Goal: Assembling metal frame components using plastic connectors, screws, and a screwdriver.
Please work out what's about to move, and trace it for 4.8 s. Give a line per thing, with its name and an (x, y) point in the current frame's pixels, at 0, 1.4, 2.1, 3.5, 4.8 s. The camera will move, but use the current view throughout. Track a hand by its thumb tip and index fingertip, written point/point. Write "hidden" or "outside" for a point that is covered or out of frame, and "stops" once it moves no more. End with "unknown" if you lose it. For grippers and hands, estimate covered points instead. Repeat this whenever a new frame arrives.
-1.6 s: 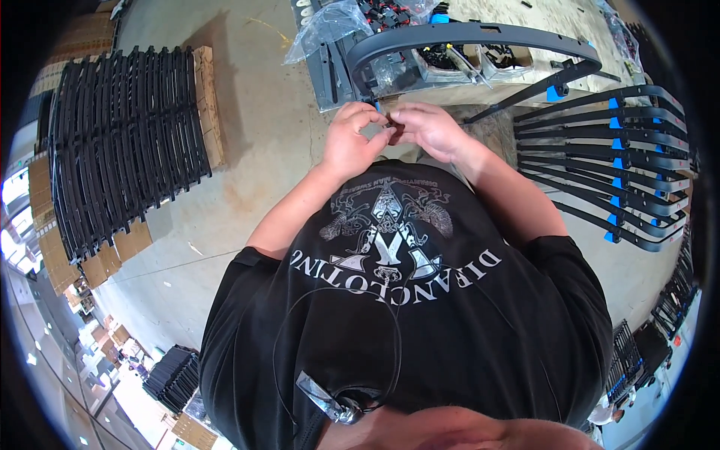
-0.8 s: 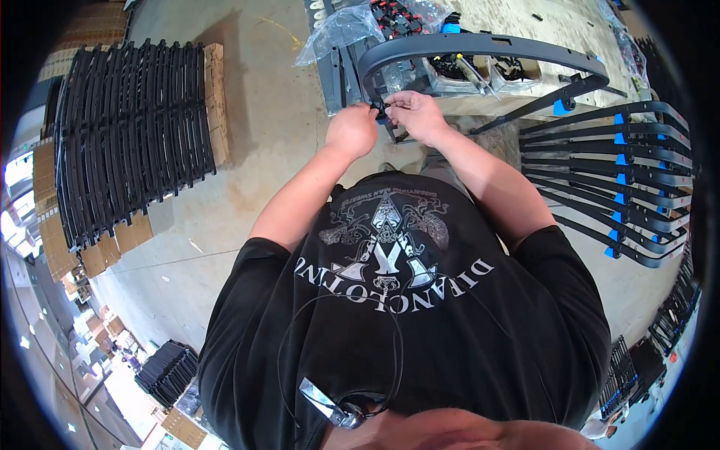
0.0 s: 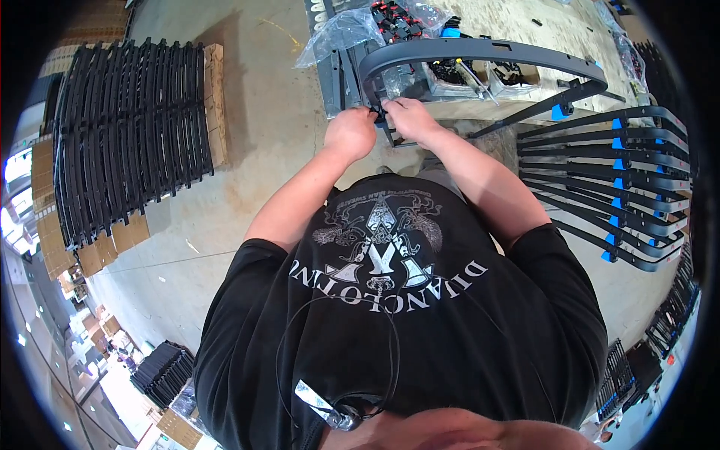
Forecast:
silver ratchet wrench: (477, 80) (484, 119) (440, 131) (396, 119) (393, 141)
yellow and black screwdriver: (460, 65) (469, 80) (370, 121) (348, 117) (350, 116)
left hand: (373, 116)/(367, 123) (376, 115)/(371, 122) (366, 131)/(367, 115) (358, 111)/(349, 110) (358, 110)/(347, 110)
right hand: (385, 107)/(387, 117) (471, 98)/(467, 98) (434, 147)/(434, 136) (394, 130)/(400, 117) (380, 124)/(379, 132)

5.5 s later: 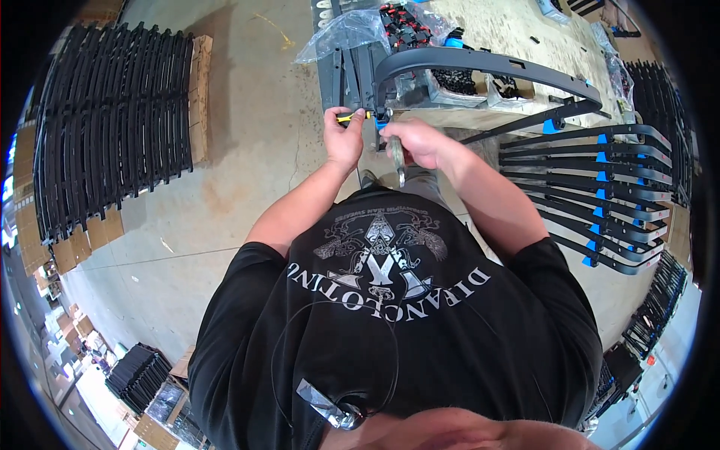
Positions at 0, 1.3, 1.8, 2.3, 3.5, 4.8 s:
silver ratchet wrench: (397, 156) (395, 146) (393, 121) (397, 156) (395, 158) (451, 141)
right hand: (385, 132)/(382, 142) (383, 134)/(379, 144) (394, 139)/(398, 137) (385, 148)/(383, 155) (379, 147)/(382, 153) (439, 145)/(441, 145)

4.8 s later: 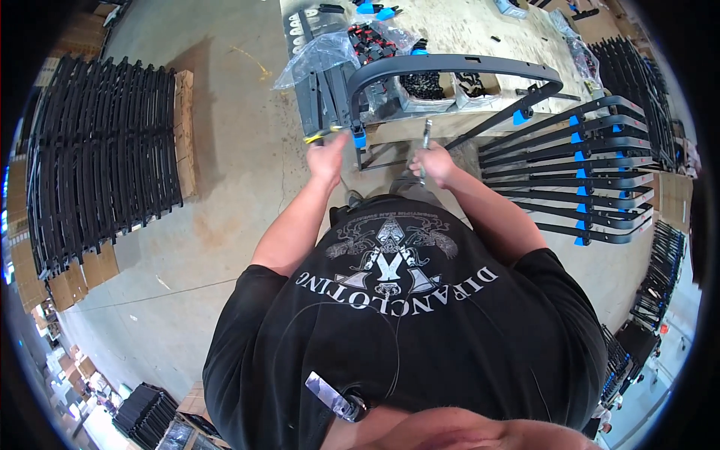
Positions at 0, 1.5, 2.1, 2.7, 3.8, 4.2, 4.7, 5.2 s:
silver ratchet wrench: (425, 146) (499, 140) (506, 143) (521, 143) (527, 138) (518, 113) (513, 142) (516, 148)
yellow and black screwdriver: (322, 135) (535, 114) (527, 114) stops
left hand: (346, 133)/(333, 141) (513, 121)/(498, 109) (510, 138)/(506, 138) (527, 132)/(523, 137) (532, 130)/(532, 133) (529, 127)/(529, 134) (517, 142)/(516, 145) (520, 140)/(517, 140)
right hand: (415, 152)/(417, 151) (541, 111)/(532, 111) (530, 112)/(522, 120) (532, 107)/(523, 113) (523, 110)/(524, 117) stops

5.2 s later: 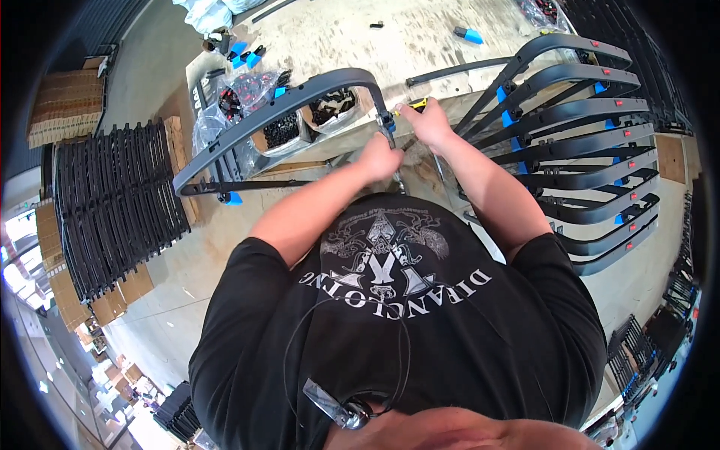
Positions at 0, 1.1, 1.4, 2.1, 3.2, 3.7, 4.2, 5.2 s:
black U-shaped metal frame with blue connectors: (276, 109) (276, 109) (276, 109) (276, 109) (278, 117) (269, 122) (264, 135) (278, 135)
silver ratchet wrench: (395, 160) (347, 160) (313, 125) hidden hidden hidden hidden hidden
yellow and black screwdriver: (414, 105) (406, 107) (437, 105) (335, 101) stops
left hand: (397, 150)/(397, 149) (357, 145)/(355, 149) (328, 136)/(325, 133) (293, 213)/(293, 208) (241, 185)/(235, 186) (247, 191)/(241, 198) (239, 197)/(239, 203) (252, 192)/(243, 185)
right hand: (399, 111)/(417, 112) (397, 118)/(413, 91) (418, 107)/(444, 98) (325, 112)/(333, 92) (393, 125)/(413, 117) (381, 127)/(392, 132) (390, 138)/(400, 143) (398, 138)/(408, 134)

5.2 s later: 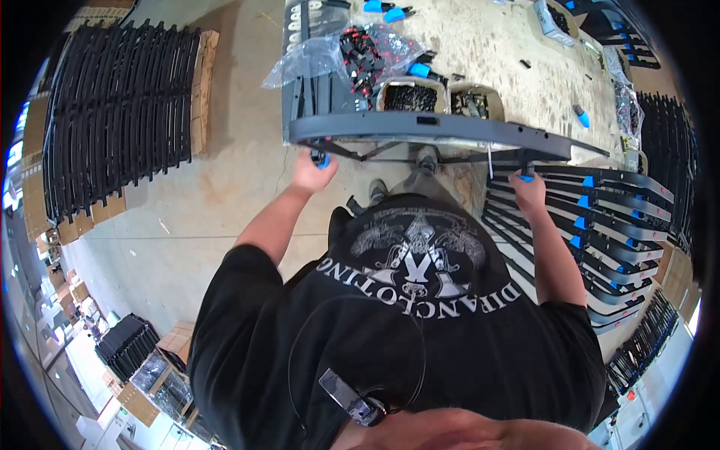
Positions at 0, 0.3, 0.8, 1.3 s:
black U-shaped metal frame with blue connectors: (433, 126) (429, 121) (438, 121) (426, 102)
right hand: (510, 178)/(516, 177) (508, 172)/(520, 169) (495, 164)/(498, 152) (547, 163)/(555, 151)

